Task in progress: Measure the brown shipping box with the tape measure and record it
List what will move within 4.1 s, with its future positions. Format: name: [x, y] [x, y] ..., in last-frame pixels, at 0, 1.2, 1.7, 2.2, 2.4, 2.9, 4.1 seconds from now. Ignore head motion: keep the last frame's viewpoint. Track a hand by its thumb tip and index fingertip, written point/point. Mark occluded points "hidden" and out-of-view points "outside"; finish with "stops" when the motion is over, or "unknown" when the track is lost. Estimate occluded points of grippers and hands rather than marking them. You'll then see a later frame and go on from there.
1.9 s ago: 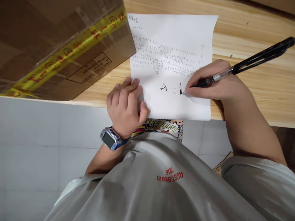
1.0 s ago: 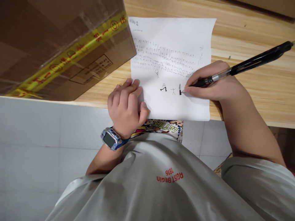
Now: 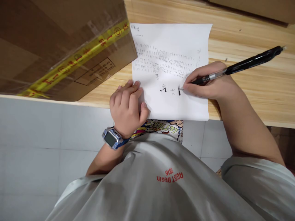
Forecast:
right hand: [183, 89]/[186, 90] [183, 92]/[185, 93] [183, 92]/[186, 92] stops

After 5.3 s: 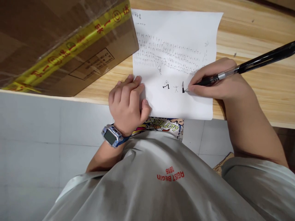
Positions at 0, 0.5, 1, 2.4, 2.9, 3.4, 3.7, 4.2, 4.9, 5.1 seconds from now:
right hand: [188, 91]/[191, 91] [187, 91]/[190, 92] [187, 91]/[190, 92] [186, 87]/[190, 89] [186, 86]/[192, 88] [185, 87]/[190, 89] [185, 84]/[191, 87] [187, 83]/[190, 86] [188, 82]/[191, 84] [188, 82]/[190, 83]

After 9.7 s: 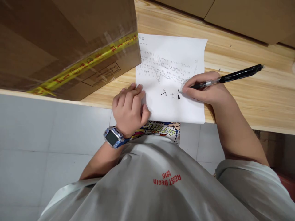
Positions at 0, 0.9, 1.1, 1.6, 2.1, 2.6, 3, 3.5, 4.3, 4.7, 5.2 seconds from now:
black pen: [222, 79] [251, 75] [262, 60] outside [225, 85] stops
small brown SF shipping box: [70, 50] [70, 50] [70, 50] [70, 50] [70, 50] [70, 50] [26, 29] [16, 1] [71, 60] [35, 60] [48, 70]
left hand: [145, 106]/[146, 93] [145, 105]/[146, 94] [145, 105]/[145, 94] [144, 106]/[145, 93] [113, 142]/[107, 116] unknown
right hand: [181, 91]/[184, 93] [203, 58]/[204, 58] [237, 45]/[237, 52] [251, 82]/[273, 65] [245, 69]/[279, 24] unknown

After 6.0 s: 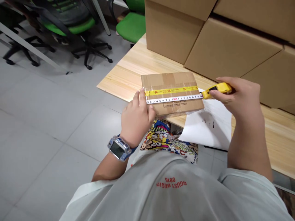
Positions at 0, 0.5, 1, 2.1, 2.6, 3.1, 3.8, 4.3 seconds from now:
small brown SF shipping box: [171, 95] [172, 95] [169, 97] [171, 103] [170, 109] [173, 107] [178, 106] [177, 103]
yellow tape measure: [218, 91] [216, 89] [166, 92] [176, 78] [181, 89] [191, 104] [207, 131] [204, 114]
left hand: [154, 104]/[143, 89] [150, 105]/[142, 89] [150, 103]/[143, 88] [160, 91]/[157, 75] [164, 90]/[169, 74] [165, 92]/[169, 81] [164, 92]/[168, 82] [163, 90]/[165, 78]
right hand: [207, 93]/[212, 84] [209, 86]/[211, 81] [158, 99]/[157, 87] [170, 78]/[171, 73] [175, 88]/[175, 87] [183, 101]/[187, 102] [203, 130]/[202, 123] [202, 110]/[202, 105]

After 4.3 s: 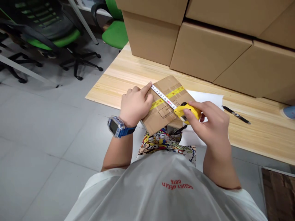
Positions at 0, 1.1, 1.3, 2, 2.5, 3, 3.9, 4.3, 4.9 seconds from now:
small brown SF shipping box: [166, 104] [158, 107] [162, 106] [166, 87] [170, 91] [168, 97] [174, 89] [174, 88] [171, 99]
yellow tape measure: [188, 112] [167, 79] [179, 80] [216, 82] [200, 57] [153, 77] [221, 73] [222, 72] [159, 77]
left hand: [148, 94]/[150, 82] [136, 99]/[130, 86] [137, 99]/[133, 94] [141, 109]/[140, 100] [155, 104]/[154, 96] [155, 106]/[156, 95] [153, 107]/[156, 94] stops
right hand: [185, 109]/[184, 105] [165, 84]/[167, 66] unknown

